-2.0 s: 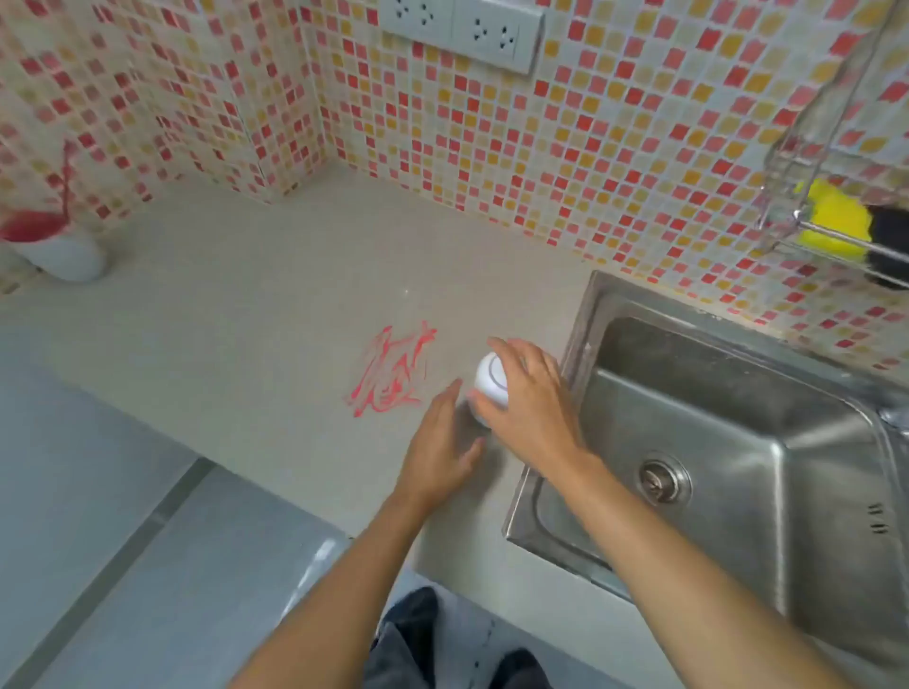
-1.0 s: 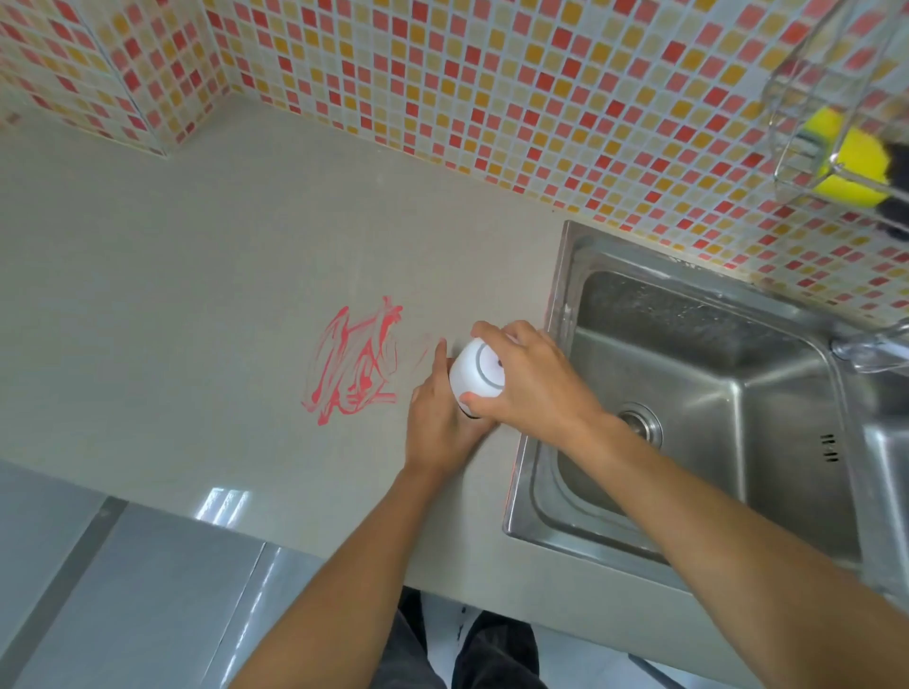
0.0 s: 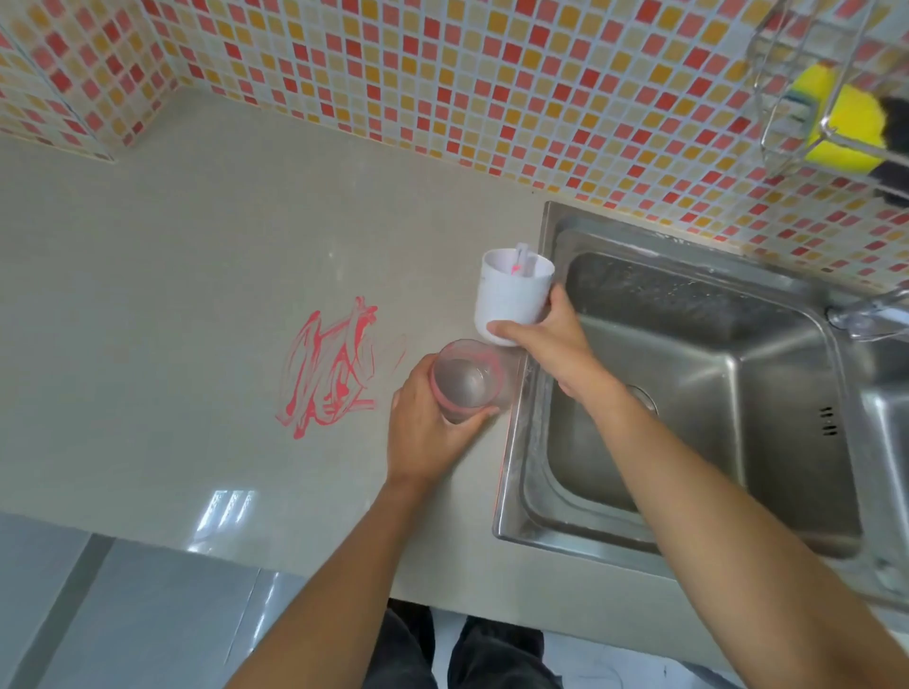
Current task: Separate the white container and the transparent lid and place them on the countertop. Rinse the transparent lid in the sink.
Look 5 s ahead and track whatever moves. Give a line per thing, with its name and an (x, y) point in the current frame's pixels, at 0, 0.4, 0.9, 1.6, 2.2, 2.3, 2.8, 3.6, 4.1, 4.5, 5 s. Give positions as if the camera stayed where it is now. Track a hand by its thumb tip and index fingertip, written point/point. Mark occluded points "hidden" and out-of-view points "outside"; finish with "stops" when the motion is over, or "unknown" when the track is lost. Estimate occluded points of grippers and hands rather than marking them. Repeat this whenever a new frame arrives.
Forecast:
white cylindrical container: (511, 296) (495, 305) stops
transparent cup-shaped lid: (467, 381) (466, 379) (582, 416) (660, 447) (686, 427) (700, 421) (850, 354) (881, 323) (878, 327) (892, 332) (884, 339)
small white stirrer: (521, 261) (497, 301) stops
left hand: (506, 404)/(450, 353) (500, 405)/(450, 351) (589, 448)/(565, 392) (621, 455)/(649, 417) (644, 440)/(676, 397) (678, 446)/(686, 388) (845, 395)/(830, 324) (900, 366)/(869, 303) (900, 368)/(867, 307) outside/(883, 308) (900, 380)/(873, 321)
right hand: (492, 330)/(524, 288) (468, 346)/(507, 284) (650, 480)/(682, 442) (718, 506)/(746, 474) (723, 510)/(747, 476) (729, 507)/(751, 474) (904, 361)/outside (862, 339)/(844, 329) (861, 340)/(850, 328) (870, 329)/(868, 330) (900, 358)/(906, 347)

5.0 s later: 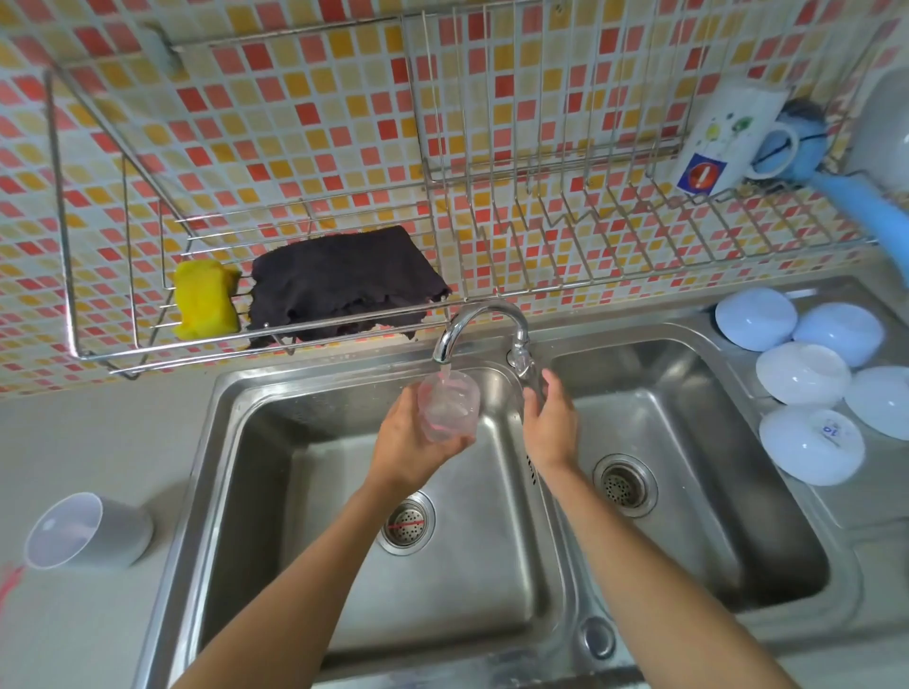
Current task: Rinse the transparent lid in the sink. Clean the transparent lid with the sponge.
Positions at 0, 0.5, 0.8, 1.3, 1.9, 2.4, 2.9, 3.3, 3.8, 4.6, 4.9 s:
transparent cup-shaped lid: (447, 405) (439, 464) (434, 480) (413, 498) (342, 502) (222, 486) (188, 474) (211, 473) (232, 474) (289, 465) (299, 480)
yellow sponge: (205, 298) (205, 298) (205, 298) (205, 298) (205, 298) (193, 293) (167, 443) (215, 526) (244, 538) (319, 515) (327, 466)
left hand: (474, 437)/(437, 391) (448, 503)/(428, 445) (441, 513)/(420, 457) (432, 518)/(408, 468) (359, 539)/(327, 487) (230, 525)/(212, 456) (192, 506)/(173, 439) (209, 507)/(193, 432) (228, 510)/(220, 429) (307, 519)/(278, 430) (315, 531)/(306, 435)
right hand: (530, 392)/(544, 374) (549, 483)/(541, 448) (548, 486)/(541, 450) (548, 487)/(543, 443) (445, 452)/(438, 431) (183, 296)/(181, 260) (162, 453)/(131, 430) (201, 526)/(176, 513) (229, 541)/(209, 524) (311, 511)/(293, 496) (352, 482)/(326, 477)

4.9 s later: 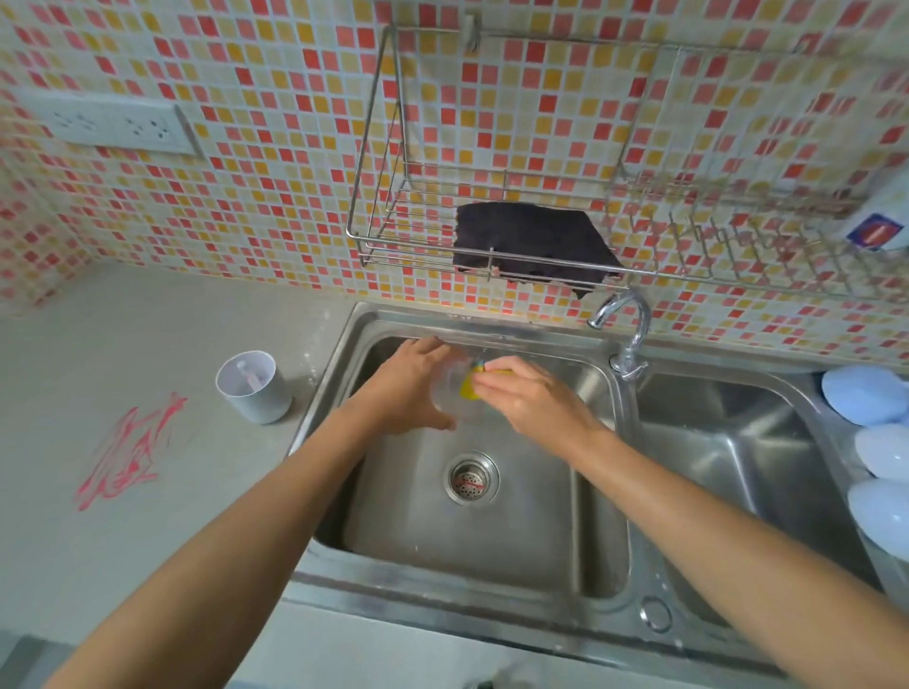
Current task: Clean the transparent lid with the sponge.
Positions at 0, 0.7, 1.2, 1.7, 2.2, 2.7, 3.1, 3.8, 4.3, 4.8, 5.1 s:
transparent cup-shaped lid: (454, 385) (436, 378) (435, 354) (434, 367) (438, 357) (448, 366) (449, 352) (444, 357) (445, 356) (439, 361) (440, 347)
yellow sponge: (477, 382) (452, 404) (458, 370) (444, 387) (445, 378) (467, 371) (465, 368) (471, 355) (459, 373) (463, 376) (455, 359)
left hand: (458, 427)/(467, 353) (430, 420)/(453, 350) (436, 400)/(447, 335) (427, 407)/(445, 339) (430, 395)/(455, 331) (440, 400)/(465, 334) (444, 393)/(455, 306) (437, 389)/(458, 322) (434, 392)/(457, 325) (434, 399)/(455, 331) (446, 394)/(442, 319)
right hand: (496, 400)/(478, 388) (465, 423)/(445, 409) (473, 377)/(460, 376) (457, 389)/(439, 382) (458, 381)/(437, 372) (482, 385)/(459, 375) (471, 381)/(458, 372) (473, 364)/(458, 362) (472, 379)/(450, 373) (471, 397)/(458, 383) (464, 368)/(450, 362)

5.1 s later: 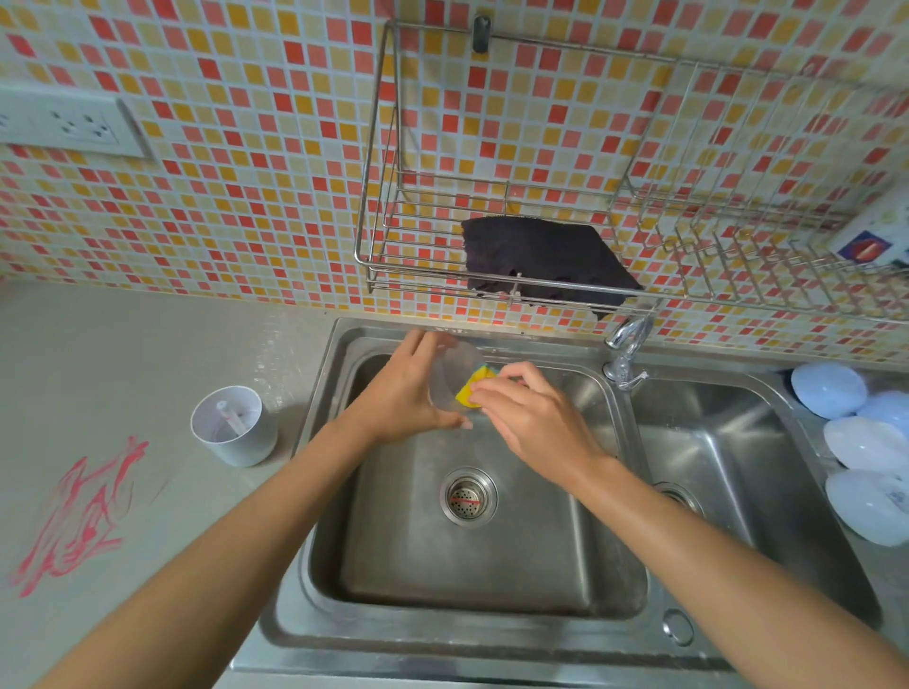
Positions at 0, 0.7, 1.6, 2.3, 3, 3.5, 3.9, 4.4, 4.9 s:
transparent cup-shaped lid: (457, 376) (460, 389) (449, 400) (444, 383) (446, 400) (453, 417) (415, 417) (404, 385) (439, 385)
yellow sponge: (474, 388) (474, 429) (476, 436) (468, 423) (455, 422) (468, 420) (468, 438) (436, 221) (425, 243)
left hand: (469, 429)/(456, 345) (451, 427)/(469, 357) (440, 443)/(460, 365) (449, 428)/(442, 348) (443, 442)/(455, 364) (451, 459)/(461, 379) (426, 465)/(421, 389) (422, 426)/(396, 342) (461, 424)/(433, 342)
right hand: (489, 400)/(473, 394) (475, 421)/(455, 417) (480, 432)/(460, 422) (462, 415)/(449, 402) (479, 434)/(449, 425) (490, 442)/(465, 426) (479, 432)/(457, 418) (449, 208)/(434, 203) (444, 230)/(428, 228)

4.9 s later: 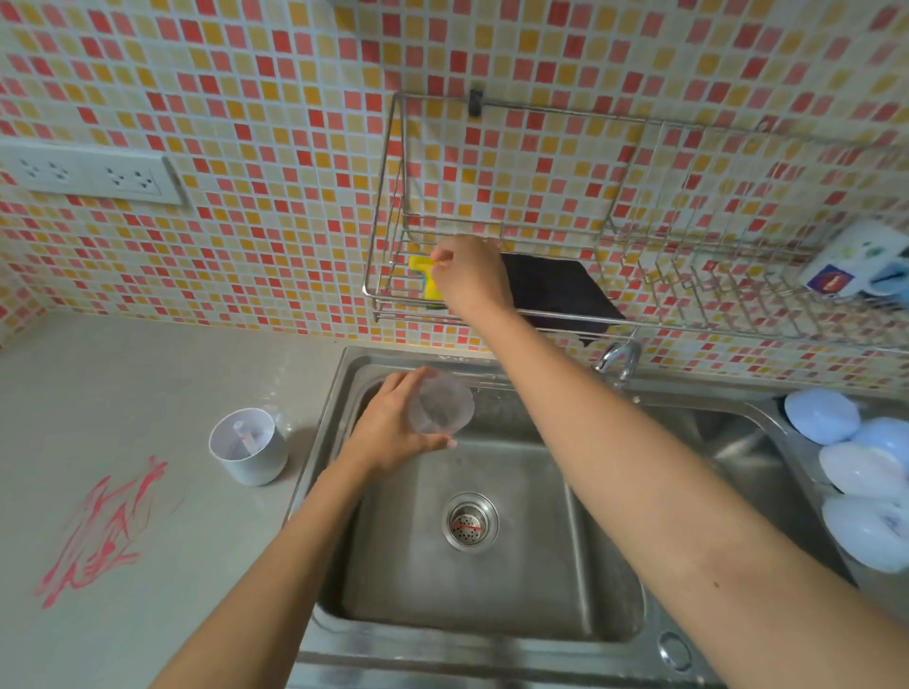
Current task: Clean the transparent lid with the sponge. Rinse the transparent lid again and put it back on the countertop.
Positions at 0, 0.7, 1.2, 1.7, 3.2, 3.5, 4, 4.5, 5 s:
transparent cup-shaped lid: (439, 405) (577, 399) (570, 402) (575, 428) (550, 433) (528, 471) (480, 438) (401, 488) (198, 529)
left hand: (459, 441)/(434, 365) (590, 433)/(573, 374) (595, 418)/(560, 379) (601, 447)/(562, 401) (561, 461)/(546, 405) (525, 494)/(528, 441) (499, 461)/(530, 439) (421, 511)/(394, 458) (224, 558)/(176, 506)
right hand: (444, 266)/(431, 264) (614, 422)/(630, 389) (603, 438)/(595, 404) (598, 438)/(595, 402) (643, 400)/(634, 390) (626, 463)/(627, 445) (624, 537)/(614, 488) (518, 530)/(524, 492) (244, 475)/(280, 415)

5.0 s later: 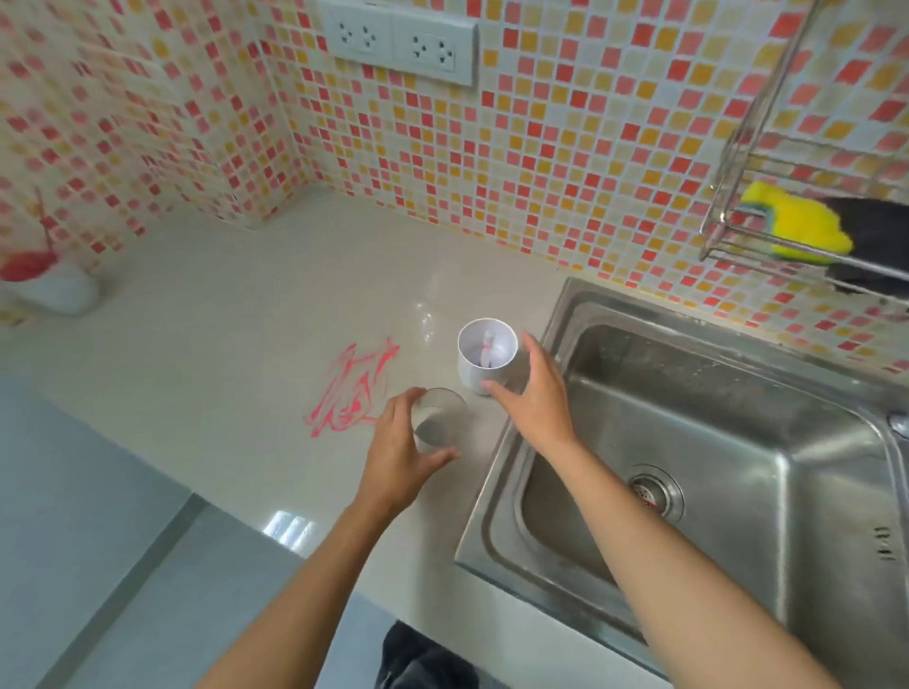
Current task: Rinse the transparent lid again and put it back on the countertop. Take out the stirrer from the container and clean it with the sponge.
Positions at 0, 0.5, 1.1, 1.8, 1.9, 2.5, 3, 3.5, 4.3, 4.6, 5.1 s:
yellow sponge: (798, 224) (798, 224) (798, 224) (774, 212) (767, 209) (880, 382) outside (848, 402) (853, 405) (844, 403) (850, 416)
small white stirrer: (487, 347) (469, 336) (476, 330) (648, 318) (680, 328) (887, 379) outside (895, 405) outside (903, 403) outside
left hand: (460, 455)/(423, 394) (435, 347)/(437, 319) (480, 314)/(489, 318) (630, 293)/(623, 307) (649, 302)/(646, 316) (810, 353)/(803, 375) (869, 373)/(850, 385) (833, 384)/(818, 405) (858, 391)/(847, 390) (842, 388)/(833, 389) (835, 390)/(833, 412)
right hand: (484, 384)/(521, 336) (458, 372)/(491, 327) (457, 373)/(503, 324) (775, 215)/(796, 197) (760, 215)/(787, 203) (874, 393)/(902, 346) (903, 414)/outside (847, 417)/(848, 392) (851, 430)/(863, 382) (845, 429)/(860, 378) (838, 433)/(861, 397)

